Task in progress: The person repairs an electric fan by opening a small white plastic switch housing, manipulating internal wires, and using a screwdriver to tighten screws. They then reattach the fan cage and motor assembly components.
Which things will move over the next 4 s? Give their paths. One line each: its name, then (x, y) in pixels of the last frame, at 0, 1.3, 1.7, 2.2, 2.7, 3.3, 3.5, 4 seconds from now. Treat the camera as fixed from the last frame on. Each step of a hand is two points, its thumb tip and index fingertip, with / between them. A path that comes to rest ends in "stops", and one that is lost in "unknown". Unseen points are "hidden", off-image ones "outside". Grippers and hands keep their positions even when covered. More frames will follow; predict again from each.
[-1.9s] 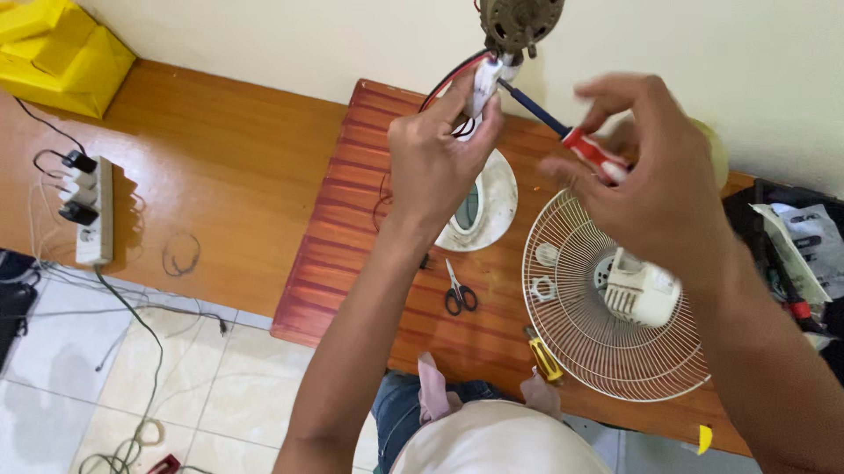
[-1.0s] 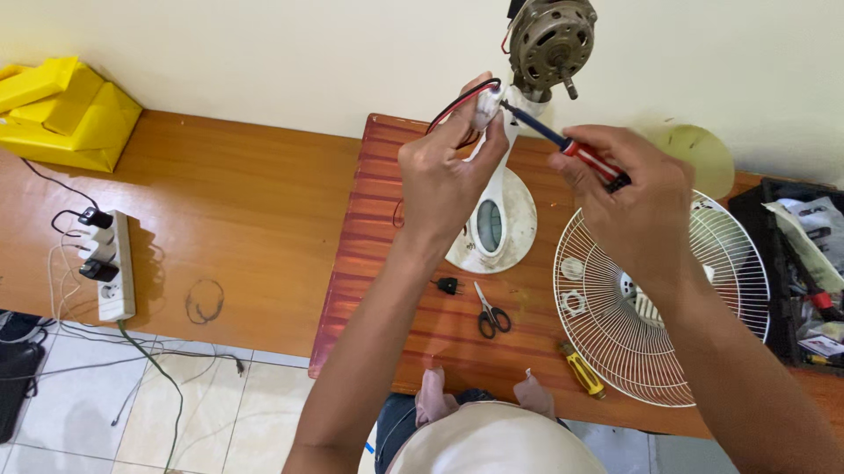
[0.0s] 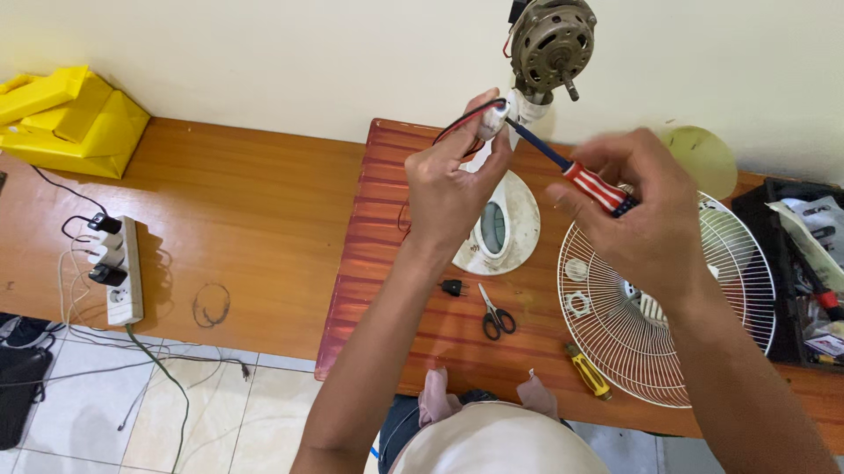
white inline switch housing: (493, 118) (419, 160) (416, 161) (431, 157) (451, 156) (457, 153) stops
red and white screwdriver with blue shaft: (571, 169) (517, 286) (517, 289) (542, 192) (517, 159) (522, 160) (521, 159) (532, 157)
left hand: (503, 131)/(490, 91) (419, 164)/(423, 152) (418, 165)/(416, 143) (436, 168)/(427, 142) (460, 171)/(447, 139) (463, 170)/(442, 135) (463, 168)/(455, 136) (463, 165)/(454, 132)
right hand: (558, 192)/(581, 162) (518, 291)/(516, 287) (520, 294)/(520, 294) (503, 206)/(503, 198) (478, 179)/(480, 174) (481, 175)/(483, 170) stops

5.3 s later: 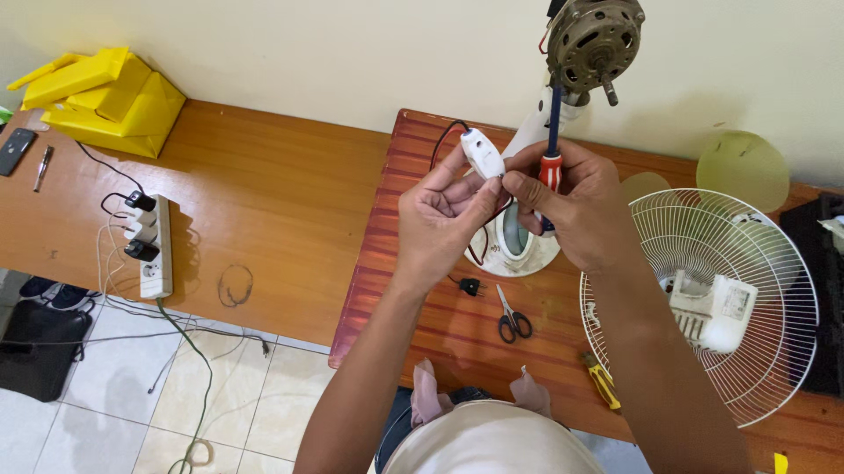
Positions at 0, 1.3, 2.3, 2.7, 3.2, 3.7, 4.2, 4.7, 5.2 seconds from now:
white inline switch housing: (481, 154) (448, 136) (437, 135) (450, 130) (451, 127) (456, 142) (459, 148) (461, 156) (465, 153)
red and white screwdriver with blue shaft: (551, 157) (540, 180) (515, 189) (528, 183) (526, 189) (518, 203) (520, 207) (518, 208) (507, 210)
left hand: (491, 187)/(475, 135) (458, 166)/(430, 113) (450, 162)/(423, 116) (463, 156)/(433, 111) (461, 154)/(435, 108) (462, 161)/(446, 117) (466, 167)/(449, 122) (467, 174)/(453, 128) (469, 172)/(456, 126)
right hand: (512, 178)/(511, 169) (545, 194)/(545, 172) (510, 206)/(530, 179) (522, 195)/(536, 172) (519, 202)/(530, 182) (524, 195)/(517, 215) (525, 198)/(508, 210) (519, 216)/(516, 200) (505, 221)/(505, 197)

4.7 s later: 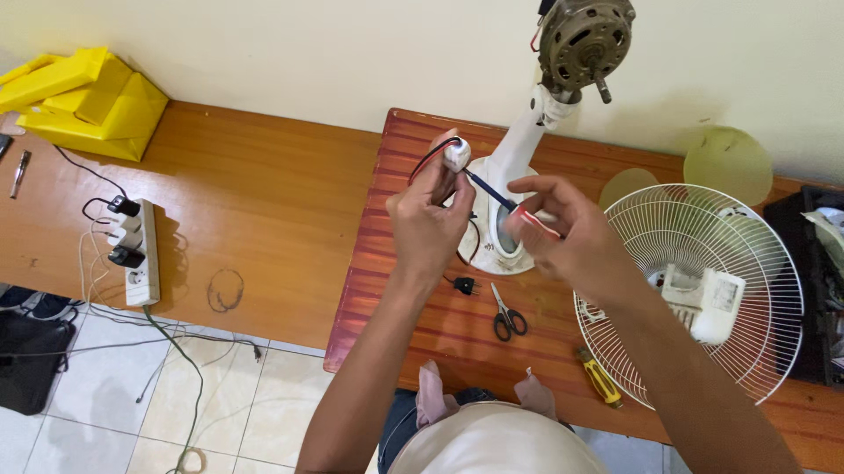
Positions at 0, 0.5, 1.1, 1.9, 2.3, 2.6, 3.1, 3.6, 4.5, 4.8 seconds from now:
white inline switch housing: (456, 155) (460, 152) (446, 149) (460, 162) (460, 167) (425, 156) (452, 194) (381, 275) (379, 259) (379, 259)
red and white screwdriver with blue shaft: (514, 208) (503, 209) (527, 201) (535, 186) (533, 200) (574, 185) (528, 194) (522, 282) (539, 275) (547, 273)
black plug with red-black cord: (464, 284) (464, 284) (464, 284) (464, 284) (464, 284) (464, 284) (464, 284) (464, 284) (482, 270) (499, 254)
left hand: (463, 174)/(449, 128) (465, 172)/(452, 126) (469, 175)/(437, 131) (475, 173)/(459, 142) (474, 178)/(460, 153) (435, 163)/(424, 131) (448, 196)/(455, 185) (387, 269)/(387, 284) (443, 279)/(442, 262) (465, 277)/(464, 271)
right hand: (516, 216)/(512, 200) (502, 221)/(501, 196) (528, 232)/(529, 188) (544, 215)/(539, 184) (550, 195)/(525, 191) (581, 191)/(557, 172) (509, 220)/(507, 195) (527, 293)/(527, 281) (522, 280)/(523, 267) (500, 266)/(494, 259)

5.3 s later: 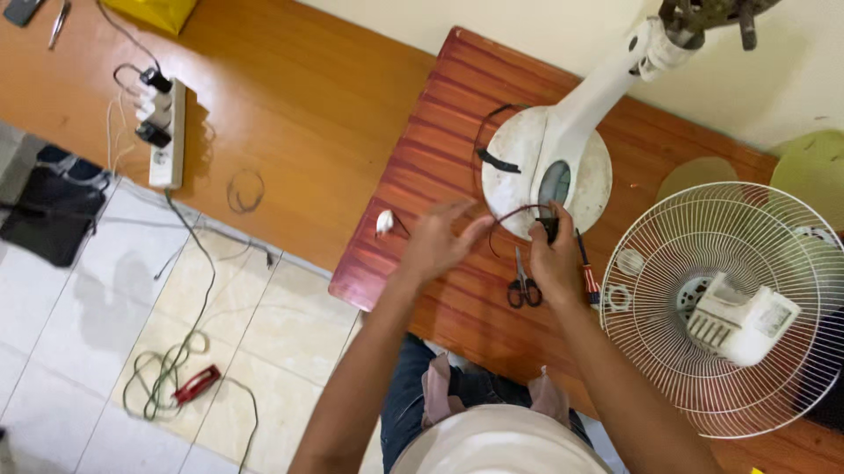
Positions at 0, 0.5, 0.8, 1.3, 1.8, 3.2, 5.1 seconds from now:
white inline switch housing: (384, 222) (384, 222) (384, 222) (384, 222) (411, 286) hidden (392, 291)
black plug with red-black cord: (547, 226) (451, 150) (350, 137) (248, 173) (165, 159) (179, 161) (384, 197)
white power strip with chargers: (166, 134) (166, 134) (142, 136) stops
left hand: (488, 221)/(474, 202) (226, 183)/(207, 179) (183, 190)/(142, 178) (301, 195)/(308, 169) (201, 165)/(197, 162) (196, 167)/(189, 166) outside
right hand: (530, 221)/(545, 202) (481, 169)/(499, 142) (400, 159)/(411, 140) (310, 199)/(307, 178) (413, 245)/(420, 230) (416, 244)/(427, 230) (578, 192)/(589, 181)

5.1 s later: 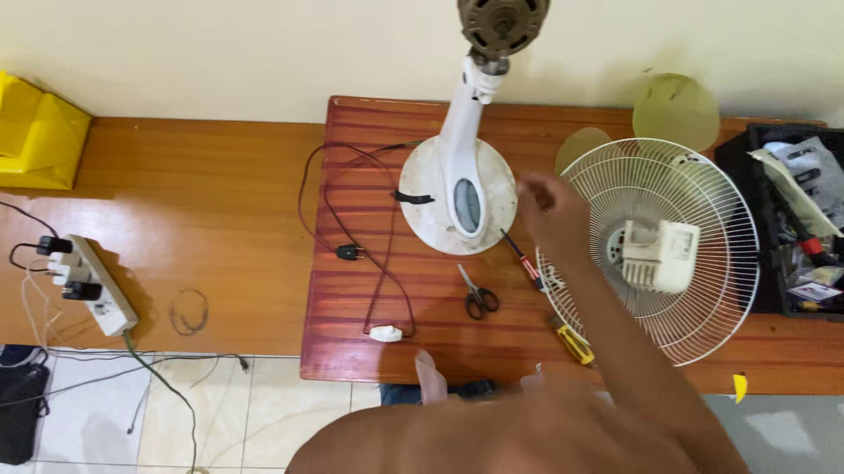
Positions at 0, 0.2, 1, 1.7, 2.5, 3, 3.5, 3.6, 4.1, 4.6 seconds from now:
white fan stand with exposed motor: (463, 118) (463, 118) (500, 115) (517, 120) (506, 136) (487, 135) stops
white plastic rear motor cover: (659, 255) (659, 255) (659, 255) hidden hidden (665, 255) (688, 212) (681, 209) (598, 247) (484, 242)
left hand: outside/(595, 463) outside (509, 141)/(500, 121) (558, 2)/(545, 35) (560, 52)/(493, 52) (587, 217)/(580, 219) (674, 279)/(623, 195) (664, 271)/(614, 186) (593, 294)/(545, 216) (453, 235)/(447, 220)
right hand: (520, 191)/(526, 179) (491, 104)/(521, 84) (525, 111)/(537, 72) outside/(574, 16) (645, 40)/(596, 47) (653, 242)/(709, 224) (688, 273)/(726, 175) (690, 277)/(727, 170) (619, 271)/(646, 190) (508, 294)/(545, 208)

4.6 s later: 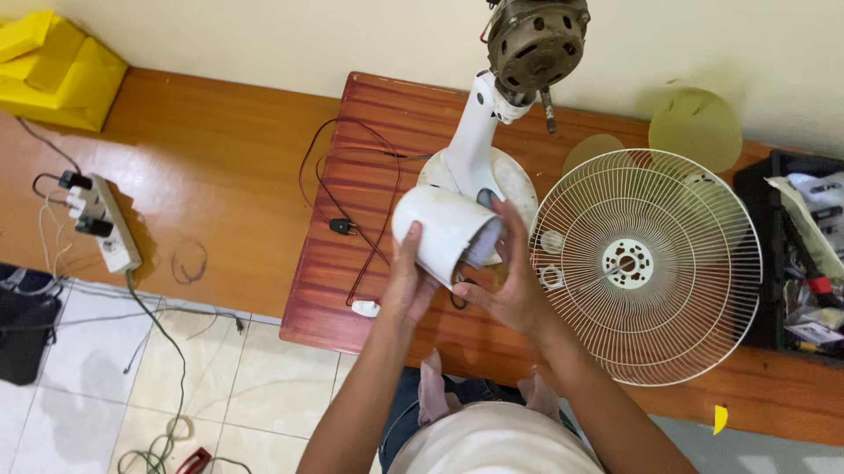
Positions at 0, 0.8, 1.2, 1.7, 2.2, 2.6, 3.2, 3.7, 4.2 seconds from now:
white plastic rear motor cover: (446, 234) (414, 231) (418, 245) (423, 246) (415, 251) stops
round white wire fan grille: (628, 263) (628, 263) (628, 263) (628, 263) (628, 263) (626, 257) (605, 232) (595, 241) (590, 240)
thin metal rod: (593, 280) (593, 280) (604, 274) (632, 297) (740, 365) (713, 341) (696, 365) stops
translucent green fan blade: (670, 174) (670, 174) (670, 174) (670, 174) (670, 174) (670, 174) (670, 174) (655, 204) (667, 211)
white perforated front motor cover: (703, 188) (703, 188) (703, 188) (703, 188) (703, 188) (703, 188) (720, 207) (691, 244) (692, 274)
left hand: (414, 224)/(420, 210) (399, 211)/(403, 217) (416, 220)/(392, 235) (433, 231)/(374, 231) (523, 248)/(505, 226) (532, 261)/(524, 251) (492, 271)/(489, 262) (487, 281)/(483, 267) (486, 272)/(484, 261)
right hand: (458, 288)/(504, 206) (522, 289)/(531, 287) (588, 272)/(603, 280) (613, 315)/(614, 304) (728, 392)/(732, 388) (702, 362)/(713, 357) (727, 260)/(744, 250) (707, 227)/(721, 231) (703, 273)/(705, 258)

